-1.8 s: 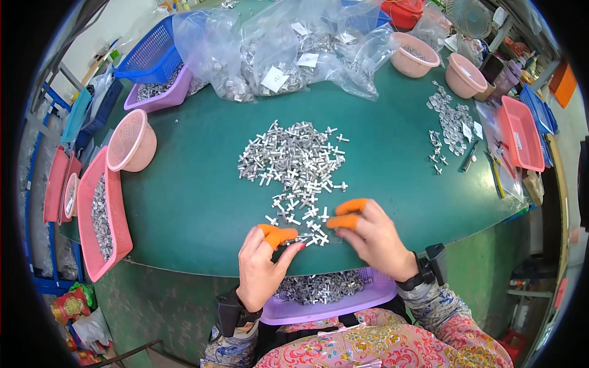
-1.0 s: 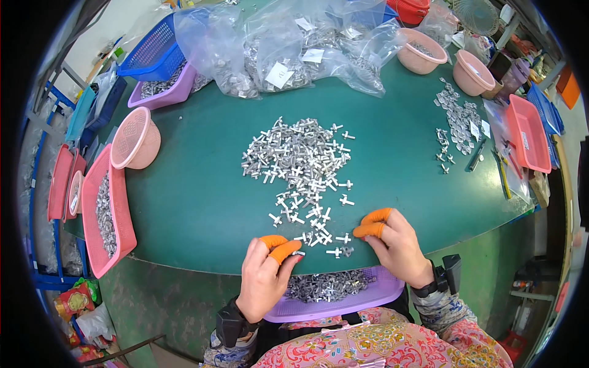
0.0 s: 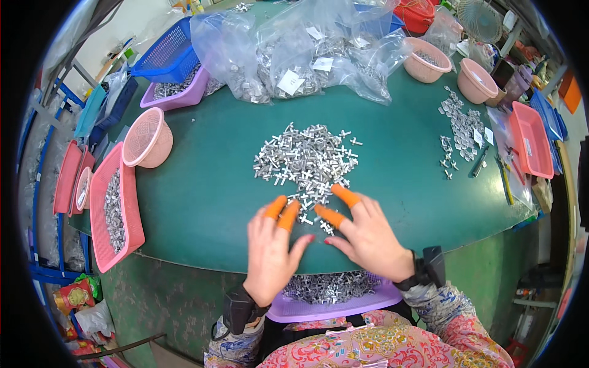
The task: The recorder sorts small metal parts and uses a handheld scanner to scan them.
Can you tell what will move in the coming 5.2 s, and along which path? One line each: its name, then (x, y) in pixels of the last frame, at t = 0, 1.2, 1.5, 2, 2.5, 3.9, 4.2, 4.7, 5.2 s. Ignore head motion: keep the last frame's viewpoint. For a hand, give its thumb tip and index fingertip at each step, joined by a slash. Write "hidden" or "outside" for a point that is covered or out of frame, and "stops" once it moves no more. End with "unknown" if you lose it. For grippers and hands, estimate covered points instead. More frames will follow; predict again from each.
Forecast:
bunch of small silver metal crosses: (322, 219) (362, 229) (363, 233) (368, 231) (347, 264) hidden hidden hidden hidden
bunch of small silver metal crosses: hidden hidden hidden hidden (318, 206) (309, 216) stops
left hand: (302, 236)/(298, 209) (296, 239)/(301, 222) (343, 237)/(350, 221) (330, 242)/(332, 234) (308, 266)/(312, 246) (301, 244)/(307, 232) (289, 227)/(296, 217) (342, 264)/(348, 247) (309, 276)/(310, 262)
right hand: (335, 235)/(328, 213) (375, 234)/(370, 216) (363, 242)/(363, 218) (369, 241)/(369, 215) (355, 275)/(348, 253) (352, 232)/(345, 215) (396, 216)/(375, 194) (406, 224)/(404, 201) (389, 253)/(389, 225)

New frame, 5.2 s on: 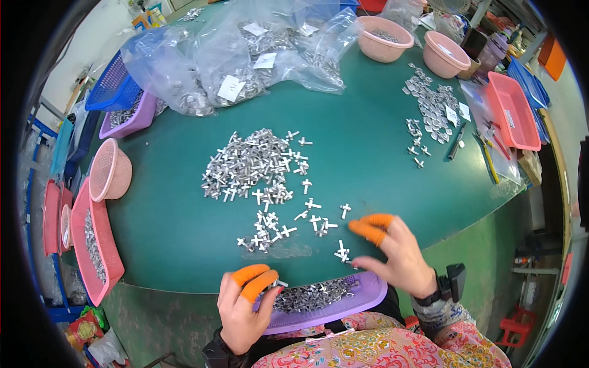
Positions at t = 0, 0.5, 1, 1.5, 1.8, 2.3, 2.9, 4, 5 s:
left hand: (276, 289)/(272, 277) (258, 263)/(254, 229) (247, 241)/(250, 223) (343, 289)/(353, 275) (395, 287)/(399, 276) (394, 277)/(392, 259) (379, 276)/(380, 272) (254, 261)/(248, 243) (399, 279)/(382, 269)
right hand: (359, 258)/(354, 229) (322, 245)/(310, 217) (317, 217)/(307, 202) (364, 169)/(346, 149) (420, 150)/(401, 121) (429, 133)/(409, 109) (435, 133)/(417, 110) (359, 221)/(353, 196) (344, 170)/(348, 142)

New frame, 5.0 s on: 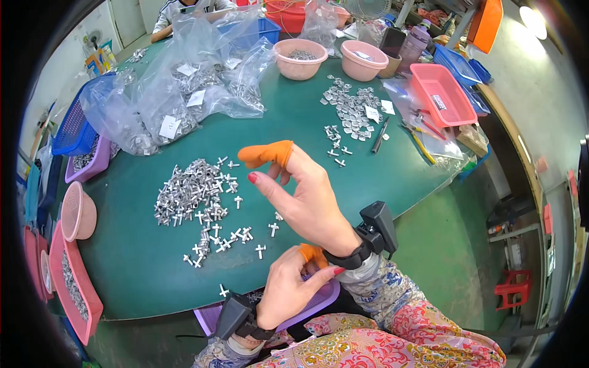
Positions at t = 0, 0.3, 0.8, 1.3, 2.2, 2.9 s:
left hand: (338, 270)/(322, 264) (332, 271)/(318, 272) (338, 291)/(324, 287) (328, 270)/(324, 267) (176, 195)/(189, 176) (154, 205)/(167, 185)
right hand: (252, 180)/(250, 156) (252, 185)/(245, 158) (253, 193)/(255, 185) (249, 188)/(254, 182) (225, 320)/(235, 304) (216, 332)/(227, 319)

